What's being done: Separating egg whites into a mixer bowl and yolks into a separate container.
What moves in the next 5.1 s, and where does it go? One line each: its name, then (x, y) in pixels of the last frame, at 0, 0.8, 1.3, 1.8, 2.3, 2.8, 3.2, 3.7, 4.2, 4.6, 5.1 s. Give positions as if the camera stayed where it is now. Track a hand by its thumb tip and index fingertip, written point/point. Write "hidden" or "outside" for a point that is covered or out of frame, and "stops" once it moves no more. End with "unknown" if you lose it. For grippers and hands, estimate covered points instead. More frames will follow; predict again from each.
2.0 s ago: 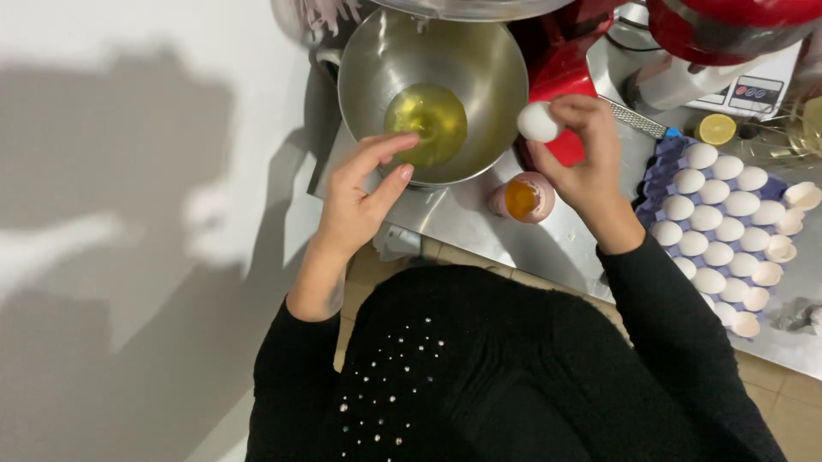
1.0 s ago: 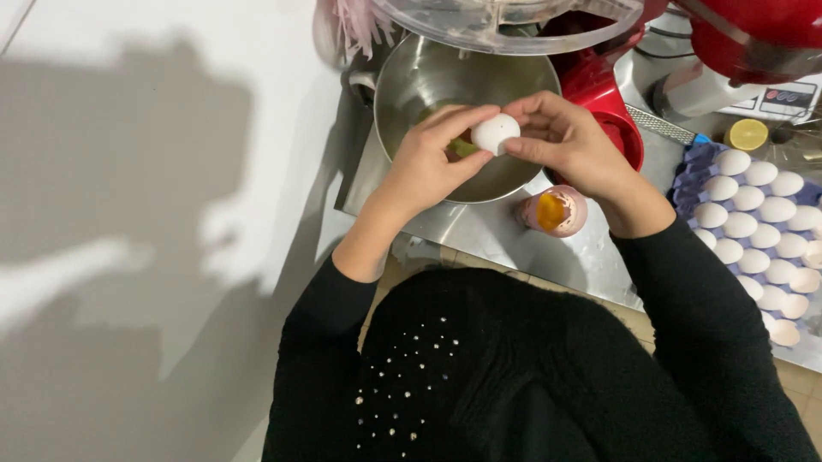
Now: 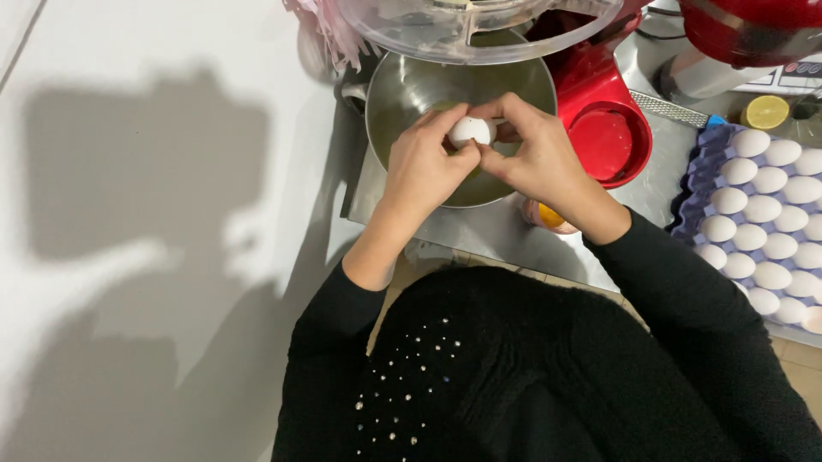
white egg: (471, 132) (475, 126) (481, 133) (493, 135) (500, 140) (506, 147) (494, 154) (486, 157) (460, 156) (486, 155) (497, 154)
left hand: (471, 141)/(465, 103) (474, 131)/(467, 96) (461, 121)/(463, 96) (428, 148)/(433, 94) (461, 181)/(456, 133) (471, 182)/(469, 137) (473, 182)/(467, 138) (472, 183)/(460, 139) (462, 178)/(451, 137) (465, 180)/(459, 137) (472, 177)/(490, 137)
right hand: (476, 150)/(478, 114) (488, 145)/(489, 110) (497, 154)/(492, 119) (508, 154)/(505, 117) (516, 158)/(515, 121) (516, 169)/(514, 129) (508, 170)/(505, 133) (503, 177)/(492, 136) (539, 155)/(526, 113) (508, 177)/(513, 136) (505, 180)/(520, 137)

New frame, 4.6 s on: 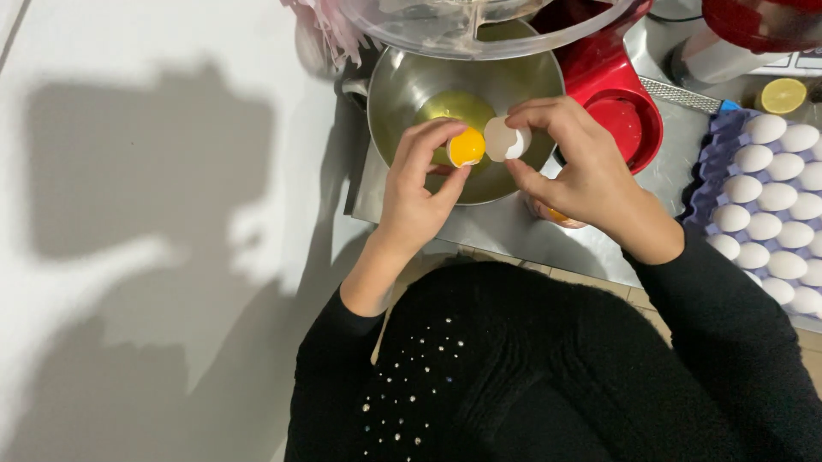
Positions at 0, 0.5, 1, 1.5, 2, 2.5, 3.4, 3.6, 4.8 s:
white egg: (488, 142) (497, 142) (508, 133) (509, 122) (515, 111) (520, 105) (597, 199) (598, 192) outside
left hand: (467, 168)/(460, 124) (474, 165)/(492, 123) (459, 163)/(469, 115) (495, 176)/(489, 109) (501, 183)/(493, 120) (503, 192)/(502, 134) (520, 167)/(533, 124) (551, 177)/(560, 127) (628, 208)/(638, 159)
right hand: (511, 165)/(516, 122) (508, 168)/(523, 123) (516, 159)/(533, 117) (513, 145)/(530, 102) (513, 135)/(540, 93) (520, 133)/(551, 88) (597, 216)/(591, 186) (606, 214)/(620, 181) (810, 186)/outside

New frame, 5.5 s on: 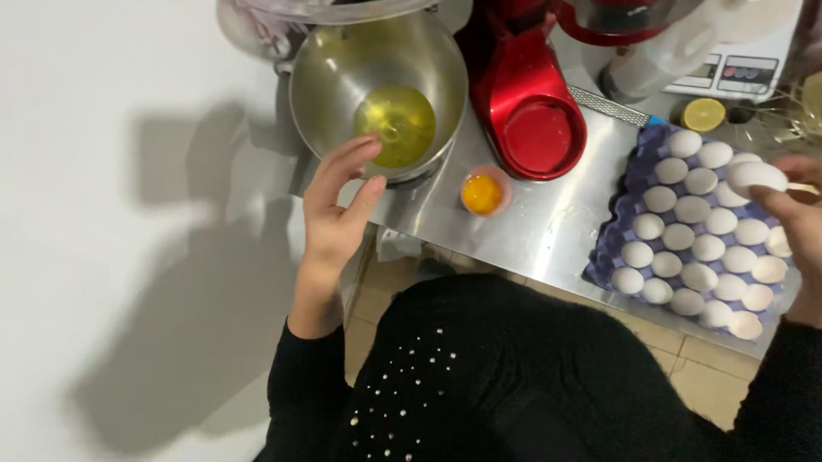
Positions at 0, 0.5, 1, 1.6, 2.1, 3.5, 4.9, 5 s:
white egg: (756, 178) (463, 140) (467, 148) (441, 151) (376, 154) (371, 153) stops
left hand: (381, 183)/(372, 149) (354, 183)/(351, 154) (357, 178)/(356, 151) (384, 179)/(379, 139) (398, 173)/(392, 129) (397, 163)/(394, 127) (388, 148)/(385, 109) (382, 146)/(383, 108)
right hand: (748, 195)/(768, 178) (478, 161)/(489, 128) (482, 168)/(496, 145) (465, 170)/(473, 150) (426, 143)/(423, 131) (401, 168)/(404, 137) (416, 162)/(413, 135) (419, 162)/(414, 136)

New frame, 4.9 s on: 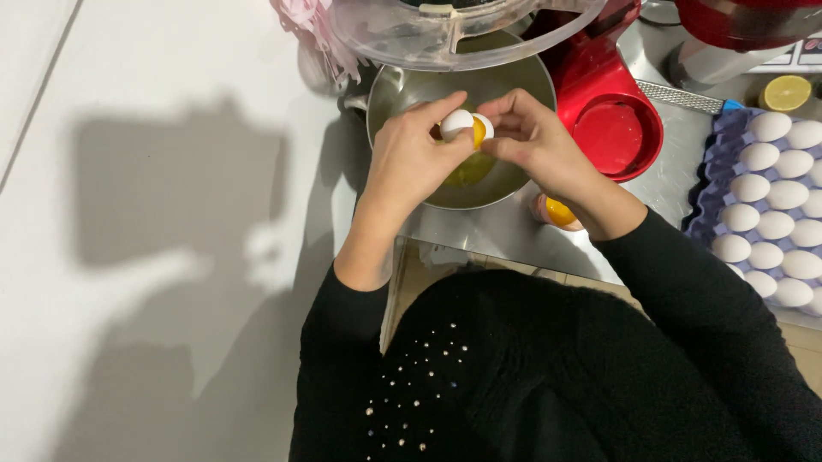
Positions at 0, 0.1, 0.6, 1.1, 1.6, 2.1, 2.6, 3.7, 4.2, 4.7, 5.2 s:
white egg: (467, 128) (470, 131) (489, 130) (498, 142) (494, 148) (488, 150) (484, 145) (470, 147) (469, 149) (470, 153) (481, 152)
left hand: (466, 132)/(459, 90) (461, 130)/(457, 89) (434, 157)/(433, 100) (456, 175)/(462, 128) (464, 178)/(473, 129) (466, 178)/(473, 129) (458, 175)/(460, 130) (443, 171)/(439, 125) (444, 173)/(443, 123) (451, 175)/(458, 130) (438, 167)/(435, 120)
right hand: (487, 146)/(484, 117) (492, 147)/(484, 119) (506, 145)/(503, 113) (512, 152)/(508, 122) (516, 157)/(505, 125) (506, 159)/(498, 126) (501, 159)/(493, 115) (501, 166)/(486, 125) (495, 166)/(484, 124) (496, 161)/(478, 129) (504, 159)/(484, 130)

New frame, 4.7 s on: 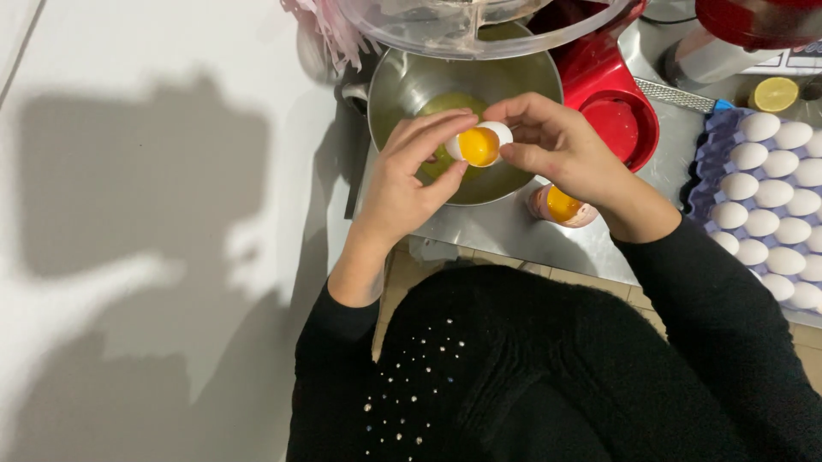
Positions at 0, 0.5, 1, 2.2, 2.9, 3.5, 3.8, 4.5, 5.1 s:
white egg: hidden hidden hidden hidden hidden (648, 223) (749, 224) outside outside
white egg: (480, 144) (491, 143) (503, 132) (512, 118) (606, 196) (649, 226) (748, 225) outside outside
white egg: (804, 201) (804, 201) (804, 201) (804, 201) (804, 201) (804, 201) (804, 201) outside (780, 159)
left hand: (462, 165)/(472, 118) (448, 156)/(448, 107) (470, 166)/(476, 119) (482, 198)/(493, 154) (482, 170)/(503, 126) (631, 238)/(665, 197) (689, 253)/(723, 189) (668, 211)/(681, 168) (555, 170)/(558, 143)
right hand: (506, 153)/(490, 119) (514, 151)/(495, 120) (521, 143)/(508, 107) (526, 131)/(526, 96) (594, 216)/(595, 182) (643, 252)/(655, 203) (740, 253)/(761, 217) (802, 225)/(821, 197) (769, 178)/(787, 141)

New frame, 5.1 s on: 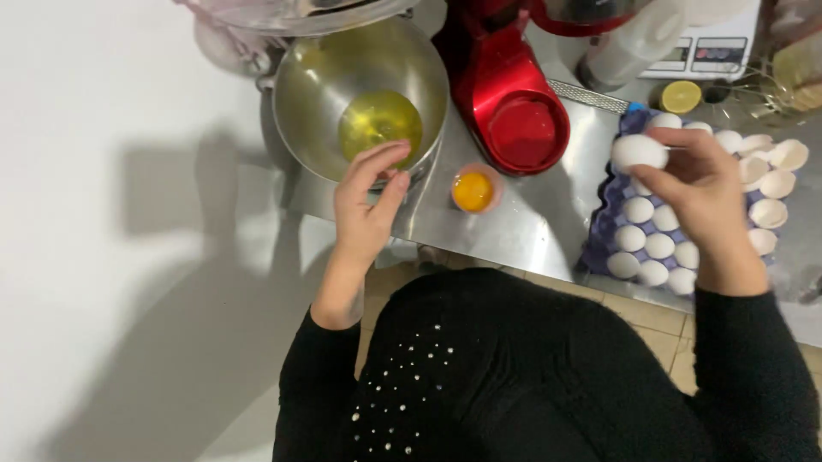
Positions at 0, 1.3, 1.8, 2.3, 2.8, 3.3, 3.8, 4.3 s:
white egg: (638, 154) (456, 132) (359, 133) (356, 136) (356, 138) (353, 131) (356, 129) (361, 121)
left hand: (406, 174)/(402, 148) (341, 167)/(341, 144) (371, 158)/(372, 109) (369, 150)/(366, 110) (369, 150)/(366, 112) (366, 142)/(363, 109) (362, 137)/(361, 105) (362, 131)/(361, 93)
right hand: (637, 173)/(650, 136) (463, 158)/(477, 134) (386, 131)/(387, 108) (374, 153)/(371, 118) (371, 155)/(369, 121) (368, 149)/(363, 115) (371, 146)/(372, 119) (380, 139)/(379, 109)

